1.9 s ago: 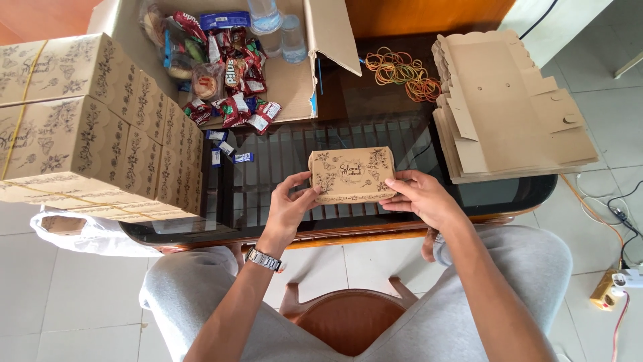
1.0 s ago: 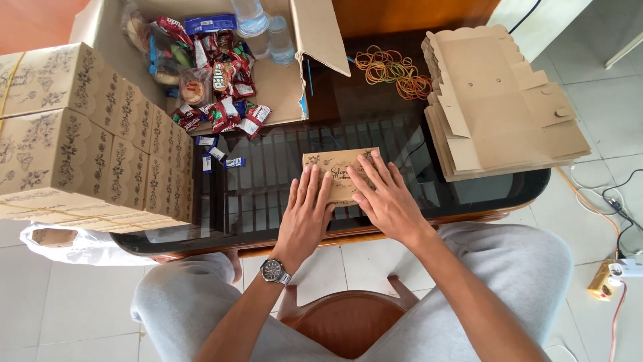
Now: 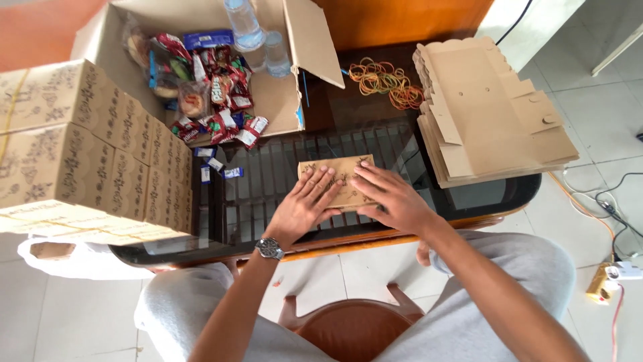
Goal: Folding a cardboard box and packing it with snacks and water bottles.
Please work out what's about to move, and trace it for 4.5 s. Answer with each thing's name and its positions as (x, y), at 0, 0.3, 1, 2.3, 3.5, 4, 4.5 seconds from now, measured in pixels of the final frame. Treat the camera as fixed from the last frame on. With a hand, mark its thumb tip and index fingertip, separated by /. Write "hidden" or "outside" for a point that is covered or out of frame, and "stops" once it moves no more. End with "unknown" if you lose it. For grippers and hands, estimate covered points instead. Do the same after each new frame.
floral printed kraft snack box: (337, 182) (339, 184) (342, 179) (341, 181) (341, 181) (335, 196) (347, 206)
yellow rubber band: hidden hidden hidden (408, 173) (382, 179) (378, 184) (376, 185)
left hand: (343, 211)/(342, 183) (344, 209)/(342, 183) (318, 217)/(308, 180) (360, 198)/(351, 178) (353, 210)/(359, 154) (365, 186)/(386, 176) (375, 160)/(364, 166)
right hand: (356, 209)/(351, 177) (390, 119)/(391, 113) (409, 73)/(407, 61) (426, 165)/(414, 160) (352, 208)/(380, 163) (356, 208)/(375, 160) (369, 227)/(374, 166)

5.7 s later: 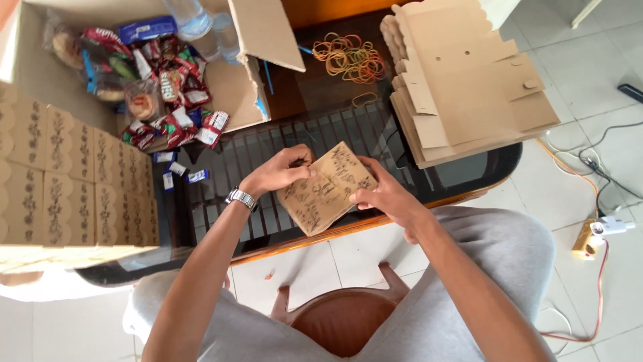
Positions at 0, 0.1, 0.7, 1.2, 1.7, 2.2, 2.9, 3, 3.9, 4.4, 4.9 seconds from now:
floral printed kraft snack box: (327, 188) (327, 189) (324, 184) (321, 182) (320, 184) (320, 190) (303, 192) (295, 188) outside outside outside
yellow rubber band: (323, 182) (325, 184) (327, 177) (320, 175) (315, 175) (316, 183) (300, 192) (293, 185) outside outside outside
left hand: (311, 174)/(300, 171) (316, 169)/(307, 170) (348, 208)/(352, 205) (314, 218)/(326, 214) (336, 225)/(338, 212) (327, 218)/(322, 204) (269, 208)/(249, 181) (252, 207)/(234, 181) outside outside (197, 209)/(182, 184)
right hand: (346, 201)/(354, 160) (346, 190)/(352, 160) (340, 172)/(349, 161) (340, 175)/(351, 156) (332, 173)/(351, 164) (342, 175)/(349, 157) (331, 190)/(336, 156) (328, 181)/(331, 153) outside outside (289, 197)/(284, 171)

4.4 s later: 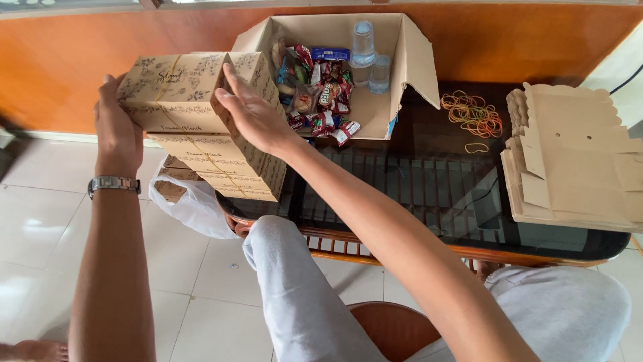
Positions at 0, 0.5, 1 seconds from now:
left hand: (108, 80)/(134, 72) (357, 163)/(362, 141) (391, 209)/(385, 187)
right hand: (221, 90)/(227, 61) (405, 188)/(403, 171) (415, 211)/(420, 190)

